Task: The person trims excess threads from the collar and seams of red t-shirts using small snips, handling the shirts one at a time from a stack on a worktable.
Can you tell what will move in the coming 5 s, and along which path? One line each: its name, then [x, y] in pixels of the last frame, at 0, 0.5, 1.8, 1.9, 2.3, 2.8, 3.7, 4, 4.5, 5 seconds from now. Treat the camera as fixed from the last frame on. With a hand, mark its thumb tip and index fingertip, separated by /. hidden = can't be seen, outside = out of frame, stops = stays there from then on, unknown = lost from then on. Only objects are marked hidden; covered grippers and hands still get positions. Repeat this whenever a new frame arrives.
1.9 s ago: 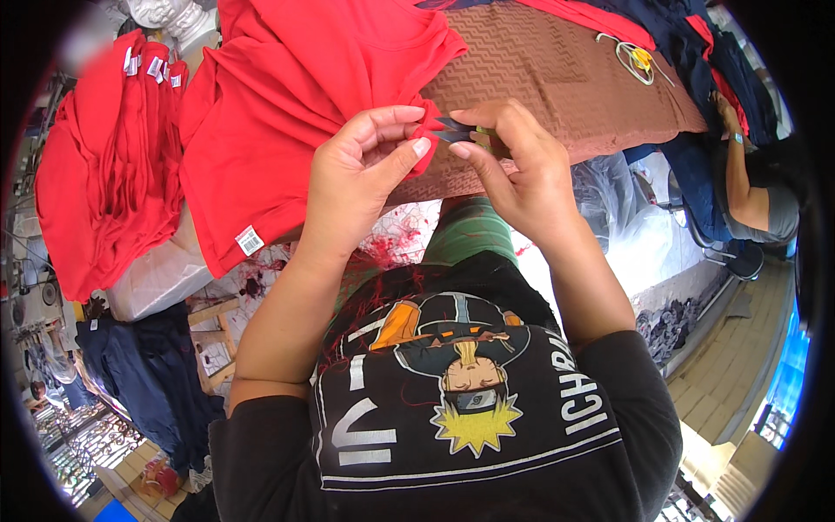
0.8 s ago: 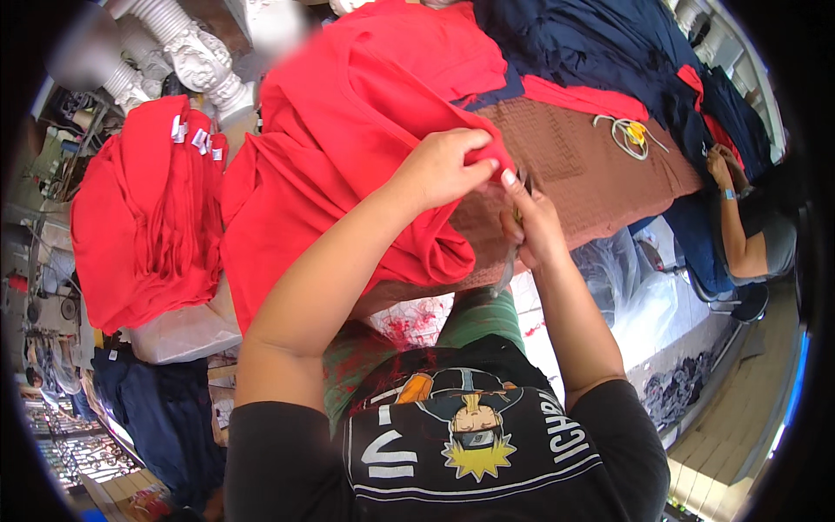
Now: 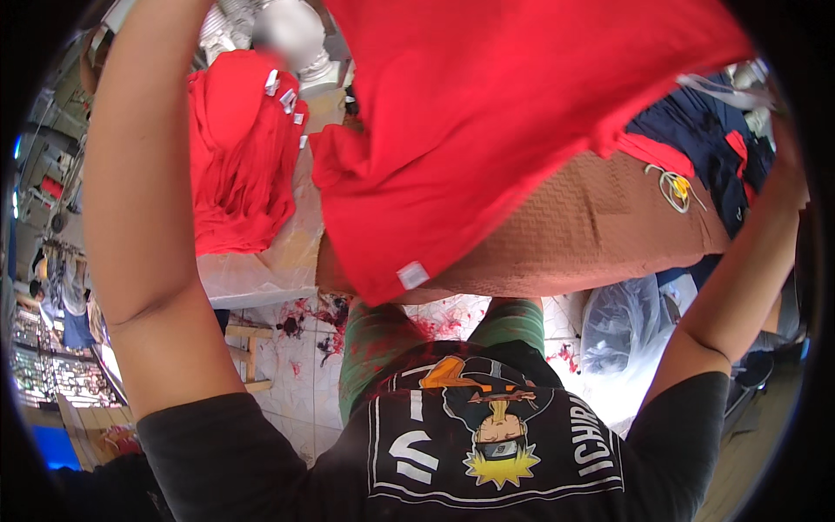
red t-shirt: [452, 164] [437, 132] [474, 188] [475, 189] [472, 186] [472, 191] [467, 203] [469, 202] [476, 213] [466, 215]
small thread snips: [705, 109] [722, 75] [522, 228] [525, 230] [518, 233] [523, 244] [541, 233] [509, 253] [553, 240] [524, 232]

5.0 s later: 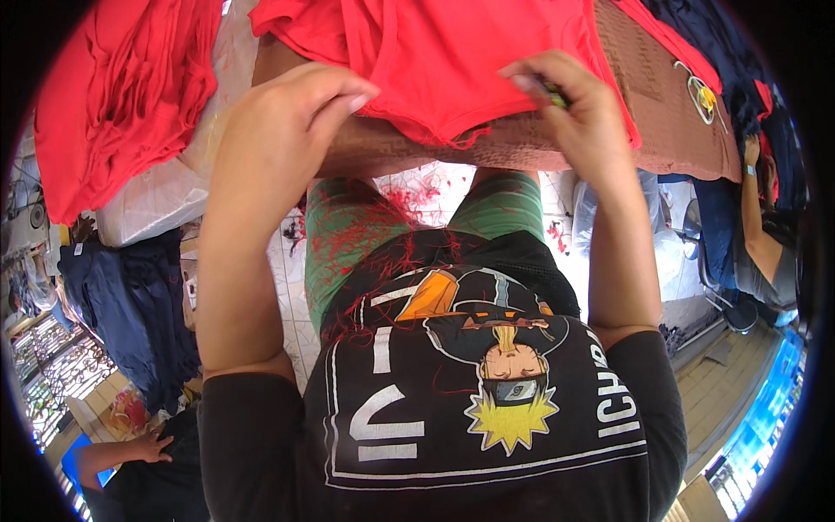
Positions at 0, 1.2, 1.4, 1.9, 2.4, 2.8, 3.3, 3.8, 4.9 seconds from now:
red t-shirt: [463, 59] [472, 66] [474, 65] [471, 59] [474, 48] [476, 47] [475, 48] [474, 59] [471, 45]
small thread snips: [551, 91] [507, 230] [525, 159] [515, 146] [521, 109] [494, 122] [493, 123] [508, 116] [481, 109]
left hand: [357, 102]/[353, 89] [378, 143]/[411, 102] [391, 138]/[430, 93] [446, 142]/[465, 126] [460, 95]/[444, 100] [462, 96]/[443, 96] [463, 94]/[448, 101] [432, 169]/[416, 143] [428, 119]/[426, 103]
right hand: [525, 83]/[514, 70] [488, 228]/[479, 214] [500, 162]/[493, 143] [476, 155]/[472, 170] [506, 117]/[508, 99] [484, 130]/[485, 113] [490, 130]/[488, 114] [499, 124]/[496, 105] [466, 112]/[464, 104]

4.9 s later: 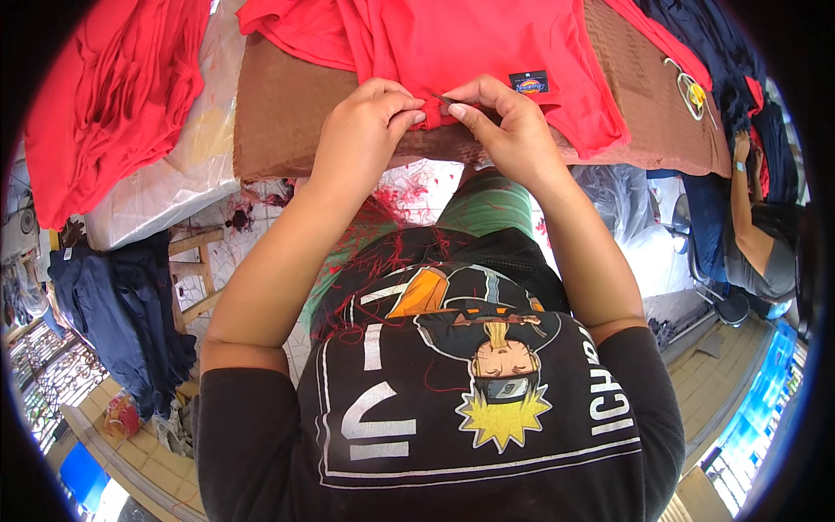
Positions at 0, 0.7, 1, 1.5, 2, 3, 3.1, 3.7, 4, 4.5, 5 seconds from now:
red t-shirt: [457, 42] [458, 41] [462, 41] [462, 43] [463, 44] [462, 46] [461, 46] [438, 61] [445, 54] [461, 65] [460, 58]
small thread snips: [467, 106] [454, 109] [462, 105] [463, 109] [462, 111] [460, 127] [460, 128] [474, 137] [539, 97] [533, 124] [475, 130]
left hand: [414, 117]/[412, 101] [423, 84]/[408, 86] [395, 96]/[385, 120] [414, 122]/[417, 107] [417, 108]/[411, 100] [391, 118]/[400, 104] [393, 122]/[397, 116] [327, 167]/[318, 146] [385, 139]/[384, 127] [364, 160]/[371, 145] [386, 155]/[383, 146]
right hand: [452, 109]/[450, 101] [444, 114]/[446, 102] [453, 110]/[454, 101] [451, 113]/[452, 102] [451, 114]/[452, 105] [437, 139]/[444, 118] [440, 142]/[444, 120] [473, 144]/[459, 124] [535, 110]/[522, 81] [533, 132]/[517, 106] [486, 138]/[457, 117]

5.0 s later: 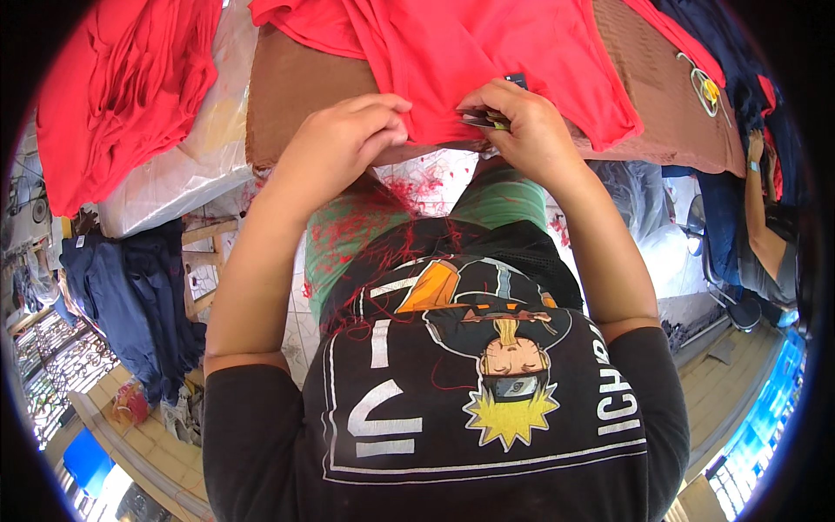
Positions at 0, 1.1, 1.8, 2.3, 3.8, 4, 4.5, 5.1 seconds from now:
red t-shirt: [470, 46] [471, 47] [474, 44] [476, 42] [483, 38] [483, 37] [456, 63] [459, 45]
small thread snips: [487, 119] [489, 115] [497, 122] [502, 126] [484, 131] [484, 132] [540, 105] [497, 118]
left hand: [397, 141]/[395, 132] [389, 179]/[382, 149] [442, 114]/[433, 116] [444, 94]/[442, 101] [449, 95]/[446, 102] [445, 93]/[442, 103] [258, 122]/[280, 170] [438, 176]/[399, 132]
right hand: [498, 127]/[469, 106] [489, 122]/[470, 102] [492, 130]/[477, 112] [490, 136]/[487, 116] [469, 140]/[471, 126] [465, 137]/[468, 127] [524, 114]/[519, 91] [492, 122]/[481, 95]

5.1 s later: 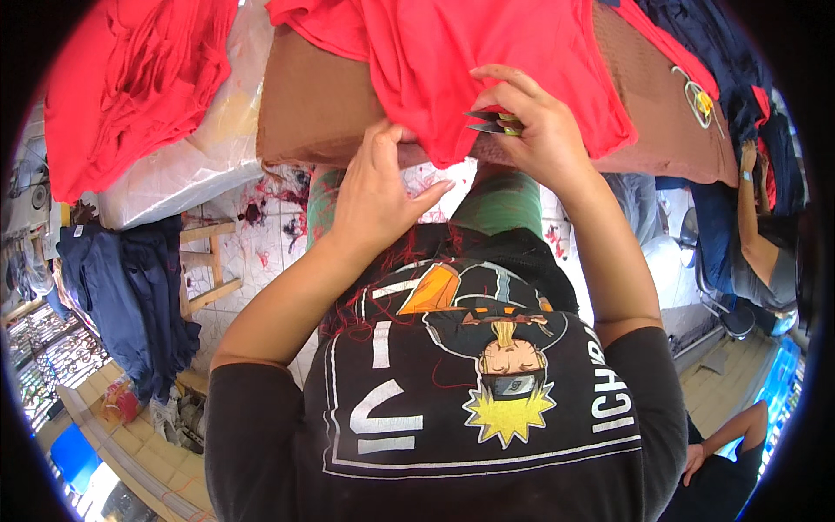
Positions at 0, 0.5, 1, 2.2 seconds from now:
red t-shirt: [463, 55] outside outside outside
small thread snips: [498, 124] [586, 106] [628, 45] [639, 92]
left hand: [441, 179]/[405, 135] [439, 52]/outside [433, 51]/[462, 23] [506, 53]/[521, 49]
right hand: [493, 128]/[484, 101] [565, 100]/[571, 72] [585, 26]/[583, 49] [597, 104]/[617, 66]

